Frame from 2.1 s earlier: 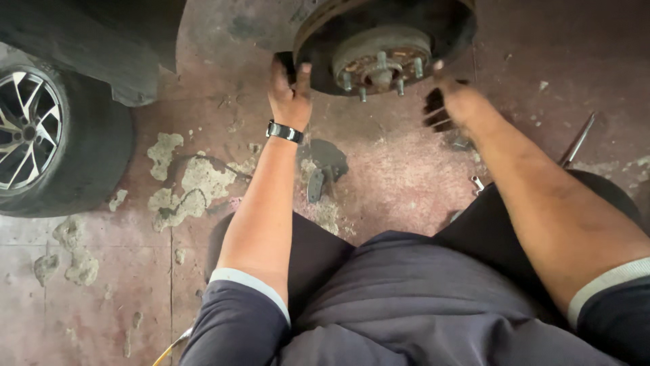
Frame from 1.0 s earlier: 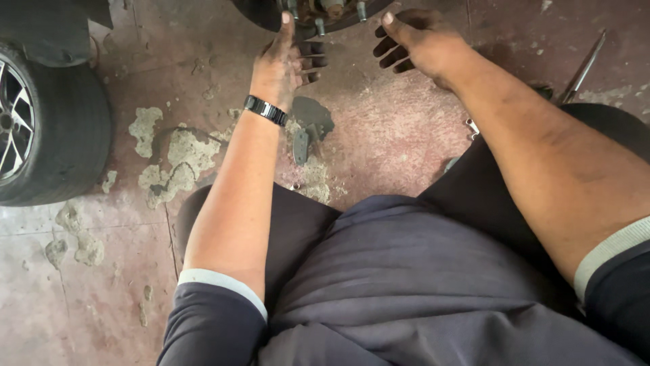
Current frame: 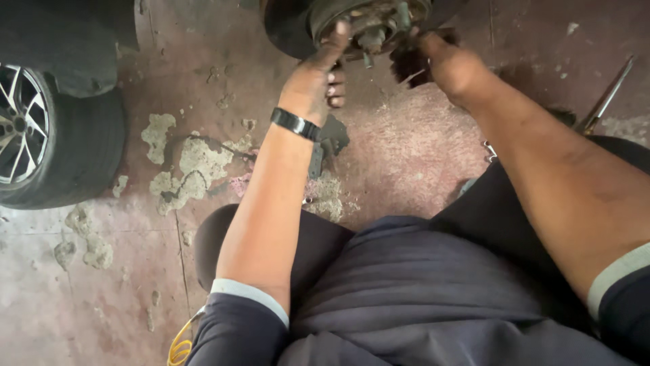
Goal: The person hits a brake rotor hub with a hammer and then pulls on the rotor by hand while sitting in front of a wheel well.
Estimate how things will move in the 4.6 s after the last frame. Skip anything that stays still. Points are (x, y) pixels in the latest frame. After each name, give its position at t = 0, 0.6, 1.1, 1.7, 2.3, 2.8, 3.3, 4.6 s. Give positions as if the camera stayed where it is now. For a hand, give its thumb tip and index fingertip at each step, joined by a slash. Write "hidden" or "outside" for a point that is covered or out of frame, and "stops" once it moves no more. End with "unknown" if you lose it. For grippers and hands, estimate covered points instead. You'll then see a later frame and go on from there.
left hand: (333, 27)/(339, 61) (349, 37)/(330, 82) (321, 40)/(347, 67) (343, 26)/(341, 48) (333, 30)/(314, 49) (312, 29)/(263, 12) (294, 19)/outside (301, 14)/(270, 1)
right hand: (417, 29)/(397, 49) (415, 54)/(393, 65) (428, 12)/(409, 32) (408, 28)/(380, 59) (429, 9)/(395, 39) (447, 1)/outside (472, 3)/outside outside

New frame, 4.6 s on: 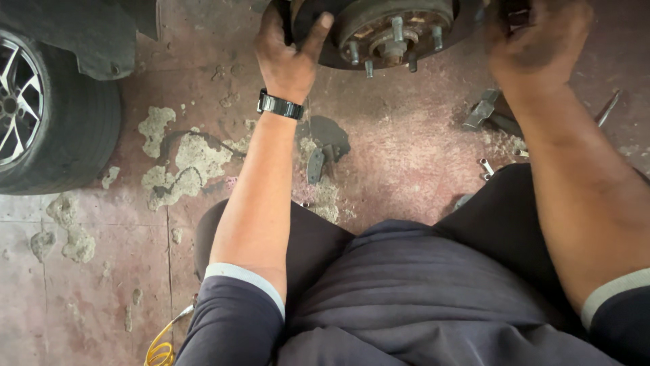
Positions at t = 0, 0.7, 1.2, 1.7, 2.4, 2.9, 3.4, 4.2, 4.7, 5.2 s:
brake rotor with studded hub: (391, 22) (392, 20) (392, 23) (394, 25) (391, 27) (395, 20) (391, 33) (387, 26) (396, 36) (390, 44)
left hand: (329, 19)/(298, 4) (330, 15)/outside (331, 11)/outside outside (262, 16)/(281, 17) (278, 1)/(293, 20) (272, 5)/(289, 5) (278, 7)/(295, 2) (301, 10)/(299, 8) (284, 9)/(282, 3)

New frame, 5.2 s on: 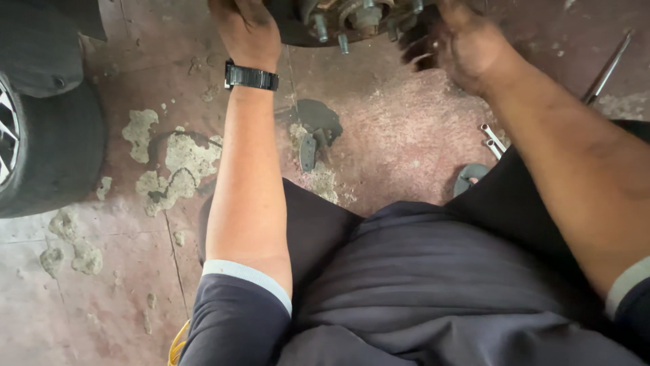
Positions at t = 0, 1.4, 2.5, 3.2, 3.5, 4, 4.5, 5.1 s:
brake rotor with studded hub: (361, 10) (360, 2) outside outside outside outside outside outside
left hand: outside (340, 29)/(342, 42) (335, 31)/(336, 37) (317, 57)/(309, 78) (324, 40)/(325, 48) (341, 46)/(334, 55) (322, 26)/(325, 51) (328, 29)/(334, 28)
right hand: outside/(424, 5) outside/(434, 25) outside/(402, 38) outside/(396, 22) outside/(384, 38) outside/(442, 36) outside/(375, 42) outside/(411, 34)

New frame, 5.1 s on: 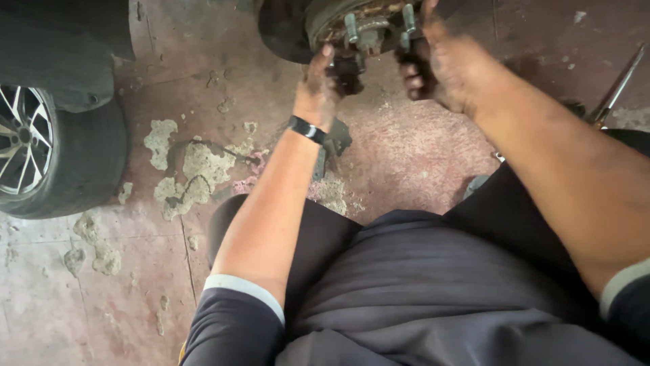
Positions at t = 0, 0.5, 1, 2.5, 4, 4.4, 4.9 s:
brake rotor with studded hub: (361, 18) (358, 24) (351, 34) stops
left hand: (332, 50)/(340, 47) (338, 60)/(348, 61) (333, 59)/(338, 59) (335, 52)/(334, 46) (345, 50)/(346, 52) (349, 54)/(345, 71) (351, 46)/(322, 73)
right hand: outside/(409, 55) (404, 29)/(411, 49) (400, 65)/(427, 61) (438, 103)/(454, 88) (435, 110)/(453, 98) stops

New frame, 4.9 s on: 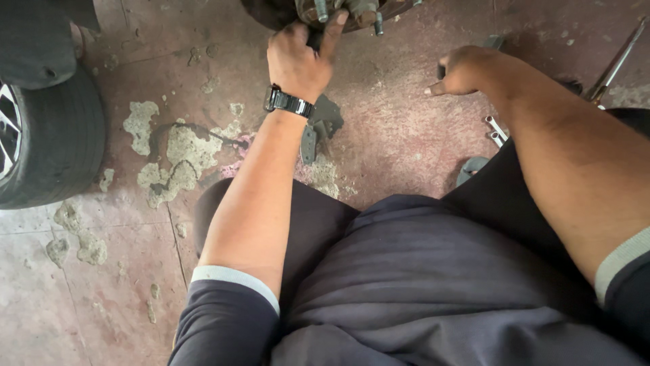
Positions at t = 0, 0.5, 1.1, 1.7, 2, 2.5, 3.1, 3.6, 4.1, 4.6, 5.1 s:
brake rotor with studded hub: (347, 7) (342, 12) outside outside outside outside outside outside outside outside outside
short sledgehammer with black handle: (494, 44) (494, 44) (494, 44) (494, 44) (516, 70) (496, 68) (554, 26) outside outside outside (518, 88)
left hand: (343, 22)/(312, 52) (346, 19)/(311, 43) (351, 38)/(322, 62) (353, 39)/(331, 26) (347, 10)/(334, 35) (340, 1)/(323, 26) (326, 14)/(312, 13) (341, 19)/(308, 21) (276, 6)/(272, 20) (271, 8)/(227, 2) (264, 7)/outside
right hand: (431, 95)/(447, 80) (432, 93)/(447, 69) (501, 29)/(519, 14) (549, 99)/(576, 71) (518, 101)/(547, 77) (503, 95)/(507, 86) (550, 60)/(561, 58) (530, 0)/outside (506, 1)/outside outside (500, 55)/(510, 40)

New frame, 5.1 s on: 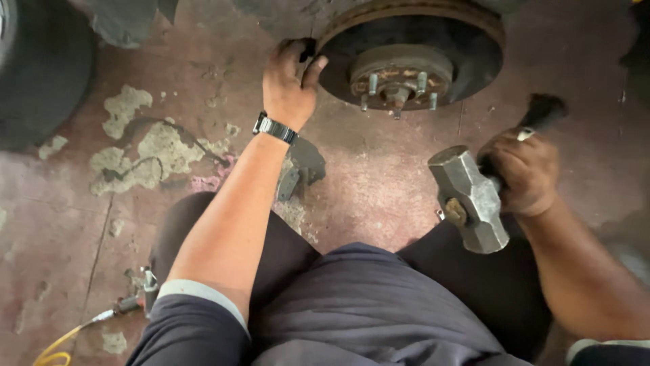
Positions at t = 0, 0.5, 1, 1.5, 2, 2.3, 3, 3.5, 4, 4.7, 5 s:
short sledgehammer with black handle: (481, 188) (485, 182) (475, 135) (478, 177) (464, 184) (479, 143) (482, 176) (456, 191) (476, 171) (465, 168) (470, 126)
right hand: (475, 162)/(484, 156) (497, 156)/(506, 142) (482, 137)/(488, 129) (479, 152)/(482, 143) (464, 174)/(471, 158) (481, 133)/(485, 126) (483, 147)/(481, 140) (458, 177)/(460, 165) (475, 150)/(481, 141) (465, 155)/(471, 143) (469, 152)/(475, 123)

